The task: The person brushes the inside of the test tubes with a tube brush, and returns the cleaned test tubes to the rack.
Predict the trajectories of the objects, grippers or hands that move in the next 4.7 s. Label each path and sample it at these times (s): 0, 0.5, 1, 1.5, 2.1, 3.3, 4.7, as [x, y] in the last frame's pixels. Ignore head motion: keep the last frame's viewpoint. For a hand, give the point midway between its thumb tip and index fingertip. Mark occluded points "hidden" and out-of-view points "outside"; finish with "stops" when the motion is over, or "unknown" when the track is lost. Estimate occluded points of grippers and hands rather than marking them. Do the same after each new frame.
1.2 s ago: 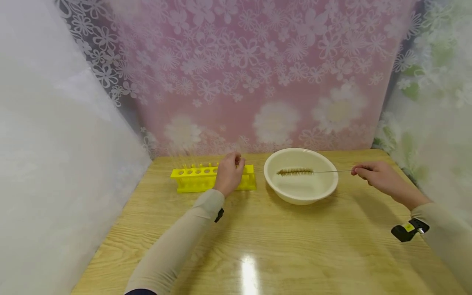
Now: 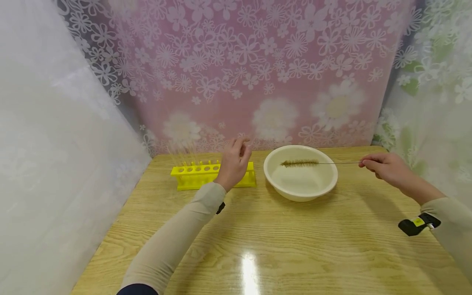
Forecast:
wire tube brush with brown bristles: [322, 163] [325, 159] [322, 159] [321, 161] [320, 167] [272, 176] [272, 176]
clear glass test tube: [243, 143] [255, 164] [252, 168] [253, 170] [255, 171] [266, 176] [265, 177]
left hand: [256, 143] [263, 164] [262, 171] [265, 171] [266, 173] [284, 178] [281, 180]
right hand: [364, 160] [369, 158] [368, 156] [365, 157] [364, 162] [308, 172] [311, 177]

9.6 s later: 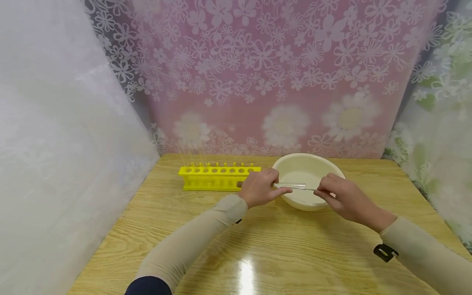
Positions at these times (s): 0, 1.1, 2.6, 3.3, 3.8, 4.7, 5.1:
wire tube brush with brown bristles: [279, 186] [279, 185] [279, 185] [278, 189] [301, 185] [299, 185] [275, 184]
right hand: [321, 194] [323, 194] [318, 190] [317, 195] [340, 192] [342, 188] [314, 189]

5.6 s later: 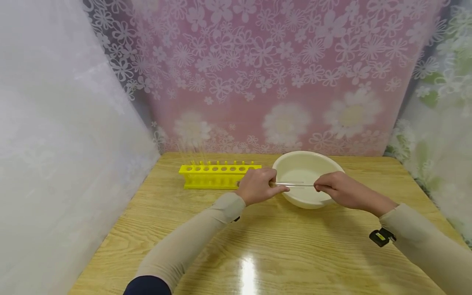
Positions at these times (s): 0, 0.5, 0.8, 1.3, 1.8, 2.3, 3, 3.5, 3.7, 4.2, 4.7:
wire tube brush with brown bristles: [279, 184] [308, 182] [316, 180] [292, 181] [274, 184] [304, 181] [298, 180] [270, 182] [272, 183] [298, 179] [327, 172]
clear glass test tube: [269, 184] [258, 182] [258, 182] [264, 182] [266, 183] [257, 181] [261, 181] [264, 182] [264, 183] [257, 180] [250, 178]
left hand: [283, 188] [273, 186] [272, 186] [280, 187] [281, 188] [271, 187] [274, 186] [280, 186] [279, 187] [272, 184] [263, 179]
right hand: [321, 189] [353, 183] [360, 181] [333, 182] [312, 187] [348, 183] [340, 181] [308, 186] [311, 186] [340, 180] [374, 173]

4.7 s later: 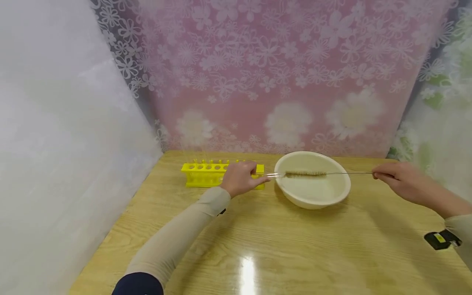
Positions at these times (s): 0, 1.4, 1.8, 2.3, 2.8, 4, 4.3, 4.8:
wire tube brush with brown bristles: [330, 173] [343, 178] [343, 179] [343, 179] [343, 179] stops
clear glass test tube: [253, 177] [267, 170] [269, 169] [269, 171] [261, 161] [211, 144] [210, 148] [214, 160]
left hand: [265, 179] [280, 172] [280, 172] [281, 172] [272, 160] [224, 141] [223, 148] [225, 156]
right hand: [378, 175] [388, 176] [388, 175] [387, 176] [388, 175] [385, 172] stops

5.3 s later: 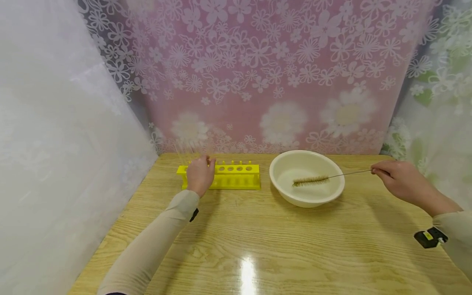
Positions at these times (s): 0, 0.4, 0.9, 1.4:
wire tube brush with brown bristles: [333, 176] [333, 176] [333, 176] [323, 172]
left hand: [218, 159] [217, 161] [217, 165] [222, 171]
right hand: [375, 170] [375, 170] [373, 169] [361, 167]

